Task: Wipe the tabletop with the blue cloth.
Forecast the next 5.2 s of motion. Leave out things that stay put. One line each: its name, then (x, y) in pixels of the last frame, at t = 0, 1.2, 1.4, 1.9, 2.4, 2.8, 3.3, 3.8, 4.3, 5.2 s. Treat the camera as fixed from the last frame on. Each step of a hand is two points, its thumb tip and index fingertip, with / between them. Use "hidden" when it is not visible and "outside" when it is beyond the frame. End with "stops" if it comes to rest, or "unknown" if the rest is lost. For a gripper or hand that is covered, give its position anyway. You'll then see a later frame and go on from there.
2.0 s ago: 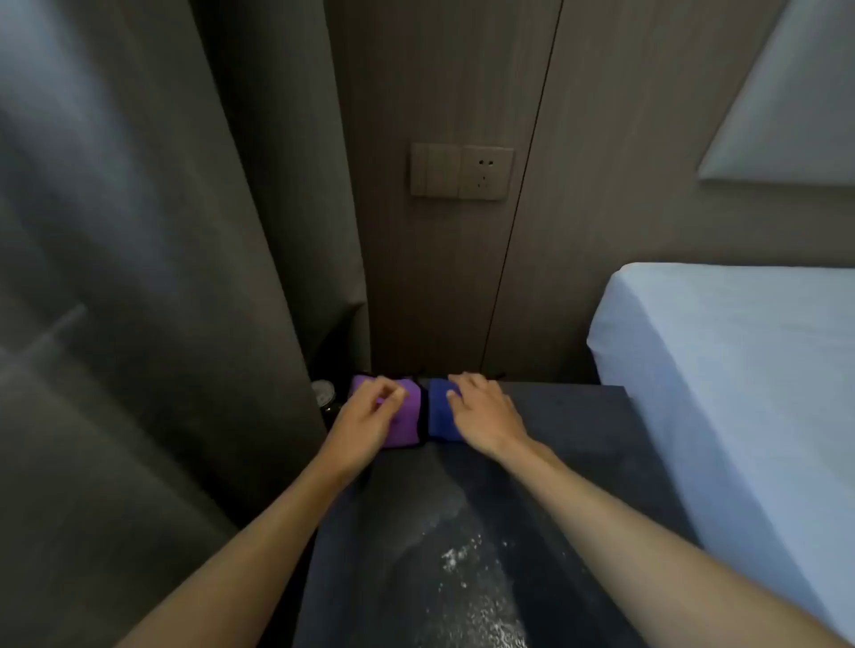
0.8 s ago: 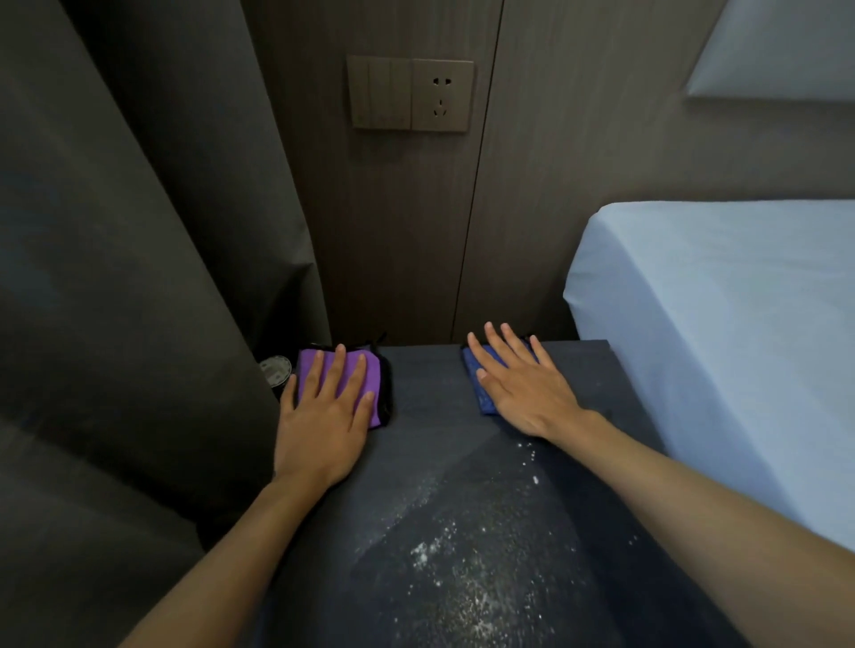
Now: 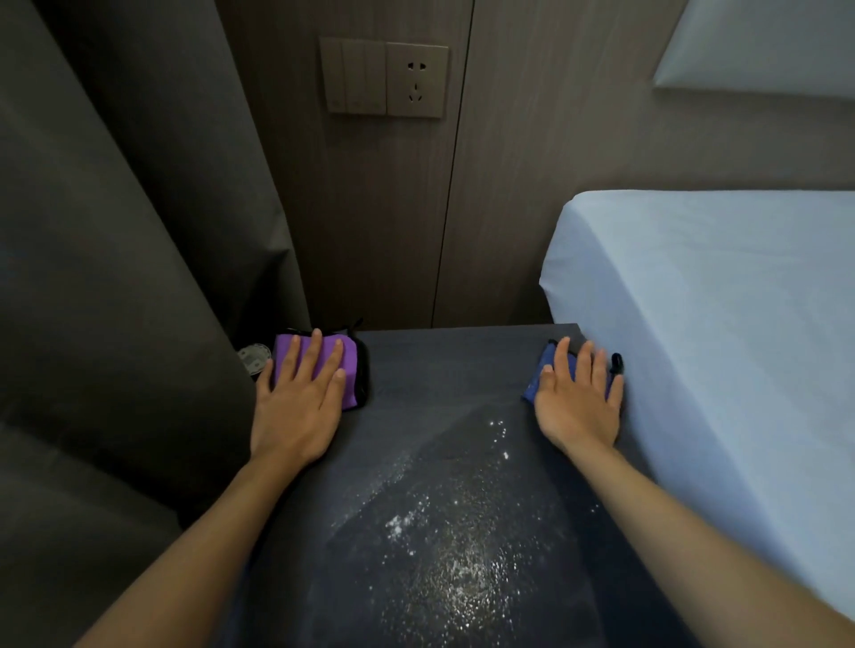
blue cloth with dark grey reverse: (566, 377) (418, 434) (382, 447) (304, 476) (303, 507) (327, 508) (384, 495) (408, 489) (499, 465) (581, 448)
left hand: (339, 371)/(332, 337) (341, 388)/(326, 346) (342, 391)/(324, 347) (343, 387)/(328, 346) (320, 402)/(317, 364) (296, 404)/(298, 377) (310, 422)/(295, 382) stops
right hand: (552, 366)/(570, 337) (397, 413)/(435, 377) (352, 429)/(393, 397) (239, 479)/(268, 418) (252, 514)/(247, 475) (295, 527)/(271, 499) (368, 509)/(328, 473) (391, 505)/(352, 468) (484, 472)/(450, 433) (562, 441)/(545, 393)

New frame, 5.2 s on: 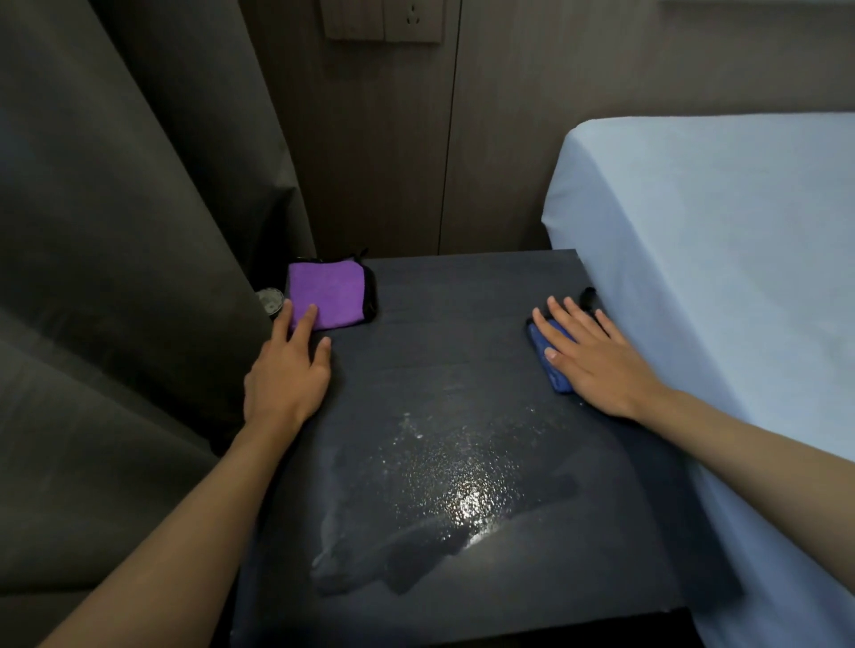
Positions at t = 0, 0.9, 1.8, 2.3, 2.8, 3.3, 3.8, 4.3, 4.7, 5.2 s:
blue cloth with dark grey reverse: (572, 353) (587, 384) (414, 419) (359, 421) (329, 434) (306, 477) (345, 520) (444, 510) (535, 482) (640, 472)
left hand: (328, 336)/(310, 301) (328, 335)/(309, 303) (324, 333)/(308, 305) (304, 323)/(306, 301) (305, 317)/(294, 301) (319, 349)/(310, 305) (320, 345)/(309, 304) stops
right hand: (554, 345)/(540, 307) (567, 364)/(604, 341) (381, 397)/(425, 369) (316, 404)/(351, 361) (276, 430)/(288, 386) (268, 493)/(252, 454) (330, 544)/(284, 516) (434, 531)/(389, 503) (522, 492)/(482, 457) (619, 459)/(600, 412)

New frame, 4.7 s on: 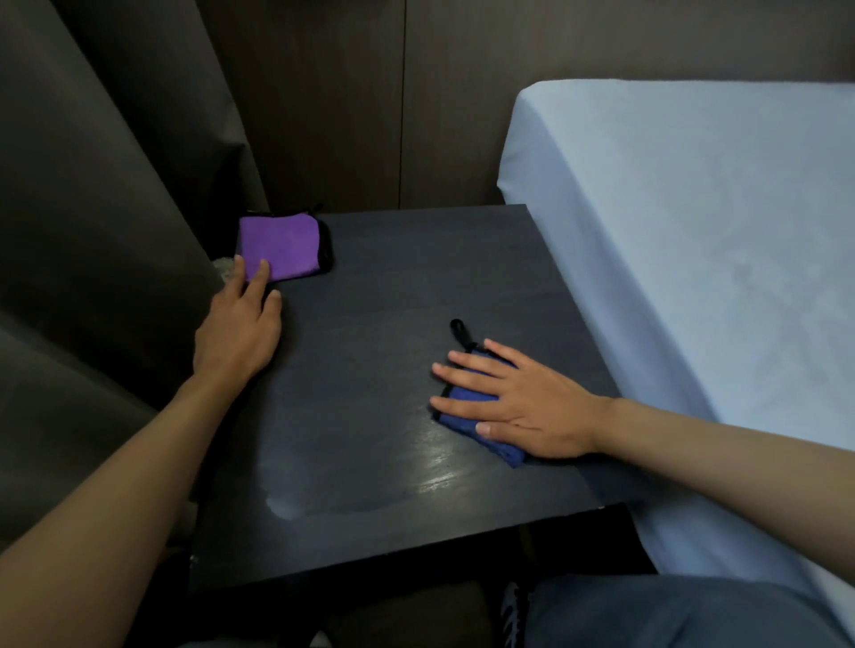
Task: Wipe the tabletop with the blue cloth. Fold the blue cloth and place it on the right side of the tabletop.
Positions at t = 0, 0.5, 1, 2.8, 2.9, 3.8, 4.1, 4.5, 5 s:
blue cloth with dark grey reverse: (486, 408) (581, 394) (603, 446) hidden outside (372, 259) (376, 203) (390, 128) (422, 21)
left hand: (276, 288)/(261, 257) (278, 289)/(261, 259) (279, 290)/(262, 260) (288, 291)/(261, 258) (291, 293)/(262, 260) (329, 244)/(331, 212) (338, 173)/(309, 138) (319, 36)/(326, 51) outside
right hand: (474, 417)/(437, 389) (562, 384)/(546, 345) (577, 424)/(606, 391) unknown

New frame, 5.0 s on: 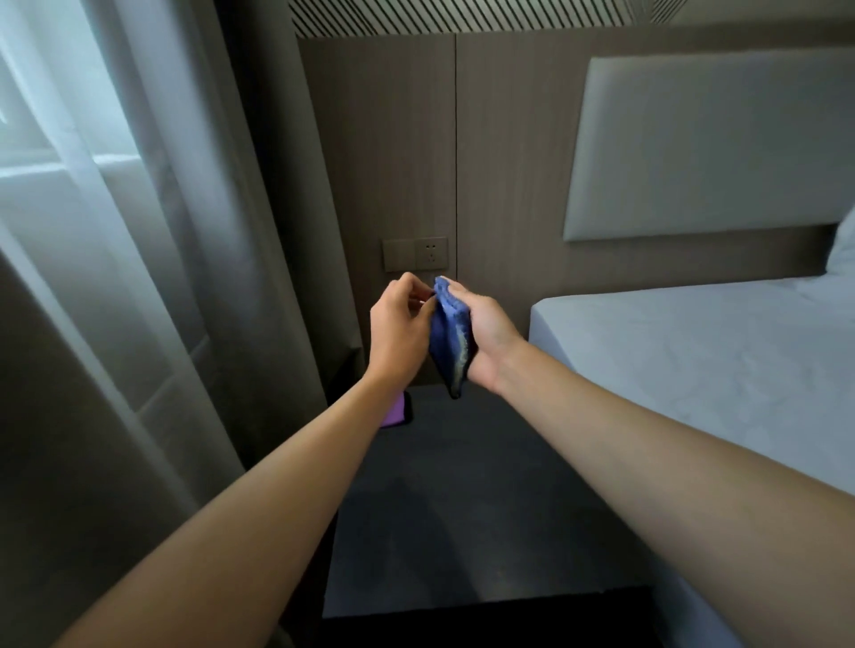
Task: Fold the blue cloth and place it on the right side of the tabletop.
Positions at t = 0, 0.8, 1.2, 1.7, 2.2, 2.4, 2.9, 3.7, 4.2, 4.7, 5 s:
blue cloth with dark grey reverse: (452, 334) (442, 222) (458, 208) (457, 222) (463, 228) (471, 233) (447, 250) (433, 187) (467, 206) (513, 286) (497, 311)
left hand: (432, 298)/(429, 300) (327, 203)/(331, 210) (316, 188)/(337, 204) (311, 203)/(327, 206) (344, 172)/(340, 183) (362, 219)/(346, 185) (355, 192)/(333, 90) (284, 132)/(263, 22) (323, 155)/(336, 161) (402, 207)/(488, 260) (497, 233)/(521, 242)
right hand: (446, 289)/(427, 287) (525, 171)/(514, 172) (544, 142)/(542, 142) (535, 171)/(538, 149) (534, 173)/(545, 126) (519, 189)/(544, 138) (521, 276)/(536, 279) (581, 134)/(548, 134) (540, 151)/(601, 116) (501, 145)/(459, 49) (468, 195)/(437, 131)

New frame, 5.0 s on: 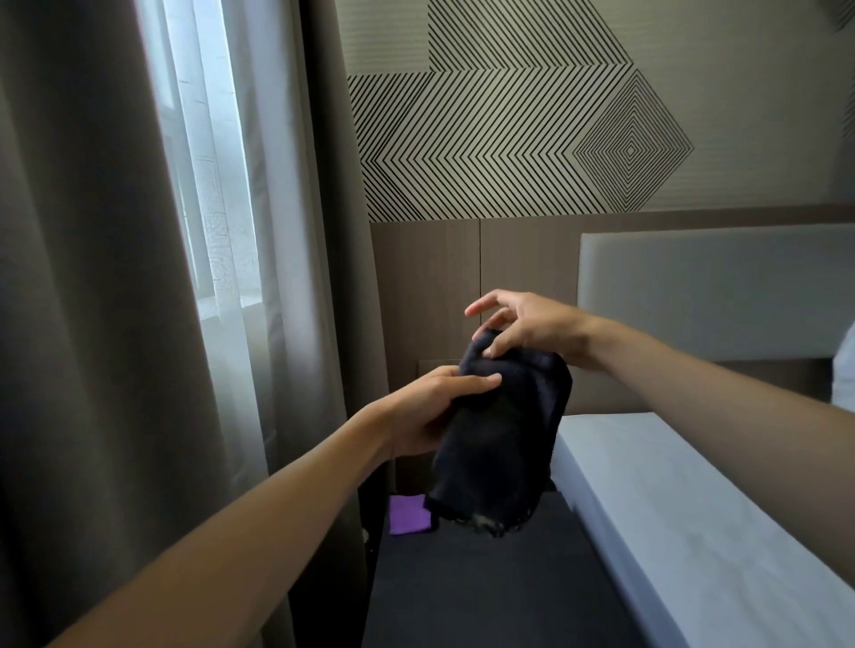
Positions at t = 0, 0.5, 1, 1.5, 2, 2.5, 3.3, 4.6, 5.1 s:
blue cloth with dark grey reverse: (500, 430) (456, 373) (480, 385) (475, 359) (468, 359) (493, 382) (507, 480) (542, 508) (541, 513)
left hand: (497, 385)/(513, 389) (458, 339)/(458, 333) (446, 362)/(448, 349) (443, 350)/(455, 324) (437, 317)/(444, 289) (447, 355)/(477, 349) (486, 478)/(491, 465) (523, 501)/(514, 495) (534, 509)/(529, 488)
right hand: (482, 360)/(464, 321) (519, 310)/(497, 405) (492, 354)/(471, 364) (507, 337)/(490, 303) (518, 321)/(526, 347) (503, 363)/(504, 349) (514, 460)/(515, 452) (552, 497)/(560, 501) (539, 503)/(544, 487)

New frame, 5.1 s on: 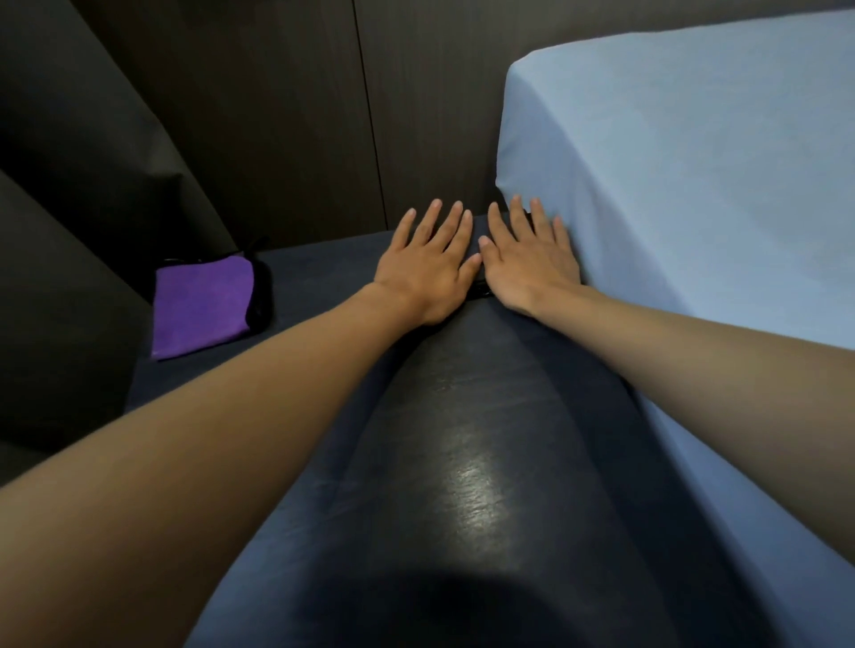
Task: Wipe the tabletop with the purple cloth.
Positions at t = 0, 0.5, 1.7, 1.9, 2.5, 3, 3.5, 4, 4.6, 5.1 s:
purple cloth: (208, 306) (208, 306) (232, 293) (280, 280) (385, 267) (382, 296) (297, 327) (168, 379) (202, 402) (338, 368)
left hand: (476, 253)/(466, 211) (268, 249)/(248, 209) (235, 292)/(216, 254) (283, 278)/(266, 243) (378, 270)/(375, 226) (372, 306)/(380, 255) (288, 335)/(287, 284) (169, 382)/(150, 332) (210, 399)/(178, 350) (345, 367)/(313, 318)
right hand: (486, 239)/(496, 203) (386, 237)/(390, 198) (236, 301)/(242, 259) (285, 287)/(290, 247) (380, 280)/(399, 238) (366, 321)/(402, 273) (283, 350)/(307, 298) (168, 395)/(175, 341) (219, 413)/(211, 357) (353, 381)/(343, 327)

